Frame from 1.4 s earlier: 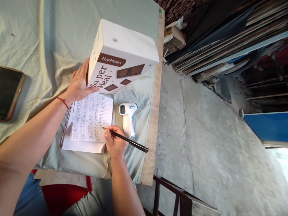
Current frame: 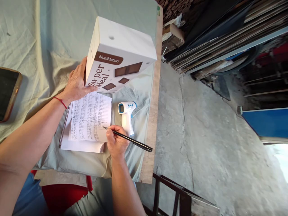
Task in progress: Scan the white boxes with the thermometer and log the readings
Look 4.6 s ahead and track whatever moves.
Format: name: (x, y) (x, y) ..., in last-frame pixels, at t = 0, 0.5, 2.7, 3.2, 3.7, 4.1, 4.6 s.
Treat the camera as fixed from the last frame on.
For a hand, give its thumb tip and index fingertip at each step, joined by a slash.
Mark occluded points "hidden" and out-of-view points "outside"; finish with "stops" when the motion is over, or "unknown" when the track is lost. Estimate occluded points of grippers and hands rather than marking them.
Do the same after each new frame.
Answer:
white Super Meal box: (118, 59) (118, 59) hidden hidden (112, 62) (119, 64) (122, 63)
white and blue infrared thermometer: (127, 115) (127, 115) (122, 101) (129, 103) (131, 106) (134, 110) (130, 117)
black pen: (129, 139) (127, 139) (100, 116) (100, 116) (100, 116) (100, 116) (140, 136)
right hand: (109, 129)/(108, 130) (108, 128)/(106, 130) (118, 111)/(117, 102) (118, 116)/(123, 106) (123, 117)/(128, 111) (117, 118)/(116, 113) (113, 129)/(111, 130)

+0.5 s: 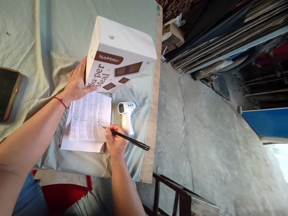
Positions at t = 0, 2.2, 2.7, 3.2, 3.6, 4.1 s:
white Super Meal box: (118, 59) hidden hidden (112, 62) (118, 64) (122, 63)
white and blue infrared thermometer: (127, 115) (121, 101) (129, 103) (130, 105) (134, 110) (129, 117)
black pen: (127, 139) (100, 116) (100, 116) (100, 116) (100, 116) (140, 136)
right hand: (108, 128)/(106, 130) (118, 111)/(116, 102) (118, 115)/(123, 106) (123, 117)/(128, 111) (117, 118)/(116, 113) (112, 129)/(111, 130)

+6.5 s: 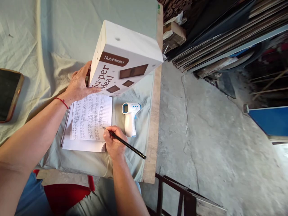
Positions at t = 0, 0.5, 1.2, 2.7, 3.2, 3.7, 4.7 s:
white Super Meal box: (123, 61) (123, 61) (123, 60) hidden hidden (112, 62) (121, 59)
white and blue infrared thermometer: (130, 116) (130, 116) (130, 116) (121, 102) (117, 101) (127, 109) (126, 116)
black pen: (125, 143) (129, 143) (128, 148) (95, 107) (95, 107) (95, 107) (132, 147)
right hand: (107, 130)/(106, 131) (109, 130)/(108, 131) (117, 127)/(115, 125) (116, 114)/(116, 104) (110, 115)/(114, 103) (120, 119)/(129, 112) (113, 131)/(112, 132)

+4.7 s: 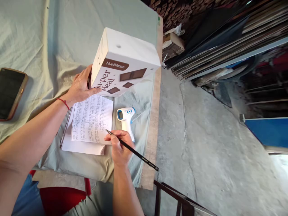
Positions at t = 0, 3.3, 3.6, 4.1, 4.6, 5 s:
white Super Meal box: (123, 65) (124, 63) (118, 61) (112, 64) (115, 68) (116, 67)
white and blue infrared thermometer: (126, 120) (126, 120) (126, 120) (132, 114) (121, 104) (119, 103)
black pen: (132, 150) (123, 156) (95, 125) (88, 107) stops
left hand: (101, 91)/(100, 70) (104, 91)/(100, 70) (102, 82)/(97, 65) (99, 74)/(94, 67) (101, 78)/(97, 72) (101, 78)/(98, 72)
right hand: (113, 134)/(112, 135) (115, 134)/(112, 132) (111, 123)/(109, 117) (122, 121)/(120, 117) (117, 111)/(116, 104) (113, 110)/(116, 103)

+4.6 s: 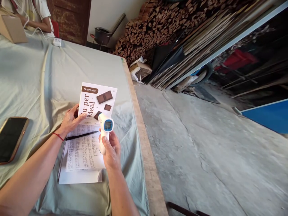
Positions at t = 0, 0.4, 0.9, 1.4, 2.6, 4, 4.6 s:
white and blue infrared thermometer: (106, 130) (104, 130) (104, 130) (116, 139) (118, 145) stops
black pen: (81, 136) (81, 136) (81, 136) (81, 136) (119, 173) stops
left hand: (87, 113)/(85, 107) (88, 113)/(86, 107) (89, 113)/(86, 107) (89, 114)/(85, 103) (93, 119)/(87, 104) stops
right hand: (104, 137)/(104, 129) (100, 137)/(104, 129) (99, 137)/(104, 128) (111, 144)/(114, 138) (102, 161)/(103, 163) (104, 162)/(104, 164) (105, 162)/(104, 163)

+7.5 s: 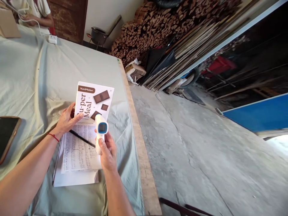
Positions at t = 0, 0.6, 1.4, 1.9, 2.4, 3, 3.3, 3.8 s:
white Super Meal box: (93, 103) (95, 102) (95, 103) (97, 101) stops
white and blue infrared thermometer: (101, 131) (101, 131) (107, 135) (113, 140) (114, 145) stops
black pen: (82, 139) (82, 139) (82, 139) (82, 139) (122, 169) (112, 177) stops
left hand: (85, 113)/(82, 105) (86, 114)/(83, 106) (85, 114)/(82, 104) (89, 117)/(84, 103) stops
right hand: (101, 138)/(100, 129) (99, 139)/(102, 130) (106, 145)/(111, 137) (104, 146)/(103, 143) (104, 160)/(105, 161) (98, 165)/(95, 166) stops

